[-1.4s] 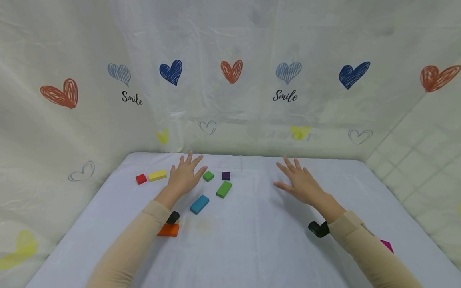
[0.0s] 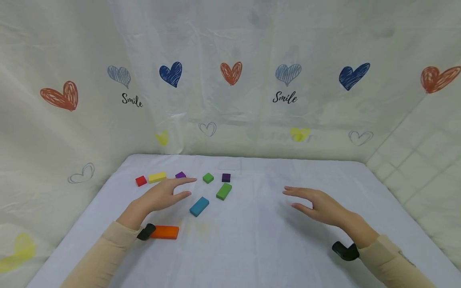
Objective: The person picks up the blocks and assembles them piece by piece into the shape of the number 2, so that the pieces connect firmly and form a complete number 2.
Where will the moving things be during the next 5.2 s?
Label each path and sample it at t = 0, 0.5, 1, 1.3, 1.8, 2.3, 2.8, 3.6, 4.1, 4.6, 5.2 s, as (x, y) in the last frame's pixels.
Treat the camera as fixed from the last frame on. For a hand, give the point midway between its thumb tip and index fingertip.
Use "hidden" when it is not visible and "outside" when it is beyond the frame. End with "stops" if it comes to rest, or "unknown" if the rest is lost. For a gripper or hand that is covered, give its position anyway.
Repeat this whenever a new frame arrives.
long orange block: (162, 232) (162, 232) (162, 232) (162, 232) (162, 232) (162, 232) (162, 232) (162, 233) (164, 232) (167, 231) (174, 231)
magenta block: (380, 248) (380, 248) (380, 248) (380, 248) (380, 248) (380, 248) (377, 248) (376, 248) (365, 243) (362, 242) (353, 241)
left hand: (198, 188) (190, 201) (185, 214) (182, 220) (178, 226) (176, 232) (175, 234) (176, 235) (177, 235) (180, 234) (188, 234)
right hand: (295, 201) (309, 209) (323, 220) (335, 225) (355, 232) (373, 239) (376, 247) (375, 246) (365, 243) (360, 243) (350, 242)

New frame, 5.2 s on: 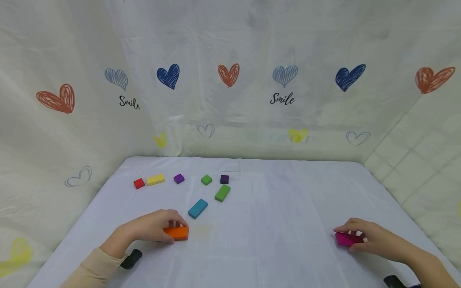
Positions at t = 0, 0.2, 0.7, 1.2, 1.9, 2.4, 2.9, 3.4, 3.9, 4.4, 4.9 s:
long orange block: (172, 234) (174, 234) (179, 233) (185, 233) (193, 233) (202, 236) (206, 239) (212, 238) (218, 240) stops
magenta block: (350, 241) (346, 241) (336, 240) (326, 238) (313, 236) (302, 237) (295, 239) (287, 240) (279, 240) (272, 241) (266, 240)
left hand: (186, 236) (189, 236) (194, 236) (201, 236) (207, 237) (216, 240) (220, 242) (226, 242) (232, 244) stops
right hand: (348, 242) (344, 243) (334, 243) (324, 242) (311, 240) (302, 242) (294, 244) (286, 244) (277, 244) (271, 247) (264, 245)

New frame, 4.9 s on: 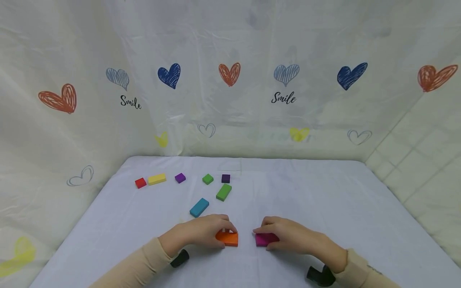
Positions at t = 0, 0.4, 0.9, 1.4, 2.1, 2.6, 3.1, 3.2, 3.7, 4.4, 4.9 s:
magenta block: (267, 239) (264, 240) (264, 240) (263, 240) (260, 239) (258, 239) stops
left hand: (237, 243) (237, 243) (235, 243) (224, 242) (226, 241) stops

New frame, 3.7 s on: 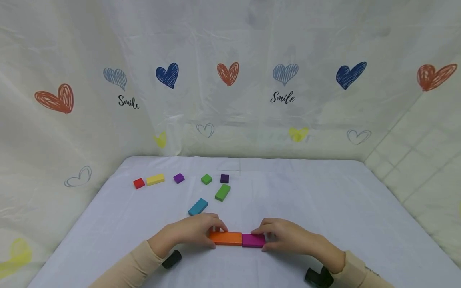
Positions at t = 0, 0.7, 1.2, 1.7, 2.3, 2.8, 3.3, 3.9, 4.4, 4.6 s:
left hand: (228, 242) (228, 242) (228, 242) (228, 242) (228, 243) (223, 228) (203, 208) stops
right hand: (262, 245) (262, 244) (263, 245) (262, 244) (258, 245) (250, 244) (250, 245) (252, 245) (255, 245) (258, 244)

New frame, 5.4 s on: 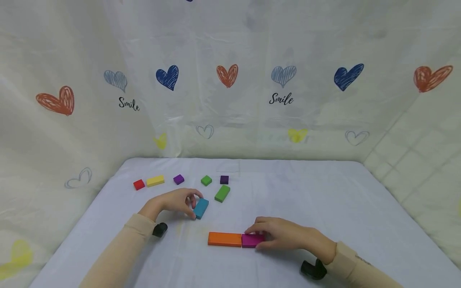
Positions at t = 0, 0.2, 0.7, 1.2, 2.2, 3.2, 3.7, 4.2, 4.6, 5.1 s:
blue block: (201, 209) (203, 207) (212, 210) (216, 211) (220, 217) (220, 219) stops
left hand: (204, 209) (207, 207) (216, 209) (220, 211) (225, 217) (225, 215) (225, 217) stops

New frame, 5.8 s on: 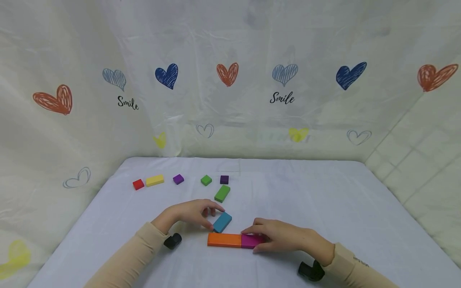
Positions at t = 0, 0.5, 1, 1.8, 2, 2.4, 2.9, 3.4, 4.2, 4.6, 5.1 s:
left hand: (224, 222) (224, 222) (221, 222) (220, 228) stops
right hand: (253, 246) (254, 246) (253, 246) (254, 244) (253, 237) (247, 206) (236, 188) (233, 187) (232, 191) (234, 193) (240, 195)

